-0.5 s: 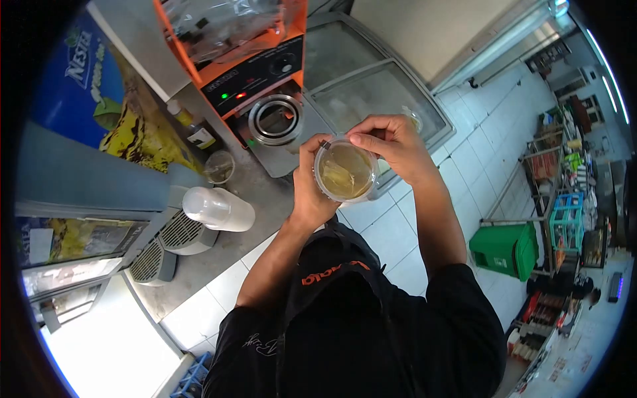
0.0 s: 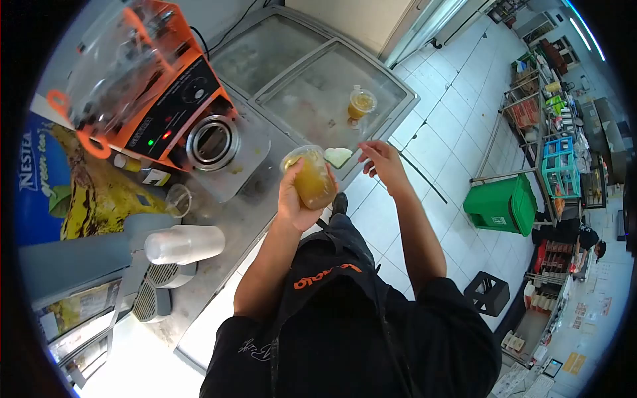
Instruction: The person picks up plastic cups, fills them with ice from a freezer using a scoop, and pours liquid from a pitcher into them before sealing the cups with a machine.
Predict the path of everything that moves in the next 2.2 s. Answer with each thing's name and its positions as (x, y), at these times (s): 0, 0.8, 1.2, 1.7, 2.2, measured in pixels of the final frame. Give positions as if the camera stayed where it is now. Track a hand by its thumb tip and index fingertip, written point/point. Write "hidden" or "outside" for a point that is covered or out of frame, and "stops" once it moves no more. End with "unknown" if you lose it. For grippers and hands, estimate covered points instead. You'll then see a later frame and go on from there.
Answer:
sealed plastic cup of iced tea: (311, 177) (344, 130) (421, 159) (492, 227) (542, 237)
sealed plastic cup of iced tea: (360, 104) (387, 100) (453, 175) (508, 274) (536, 279)
left hand: (303, 161)/(318, 157) (331, 118)/(347, 119) (420, 145)/(428, 158) (498, 222)/(492, 230) (544, 241)/(540, 239)
right hand: (362, 148)/(360, 147) (385, 101)/(369, 105) (448, 177)/(436, 174) (499, 270)/(499, 270) (533, 275)/(530, 280)

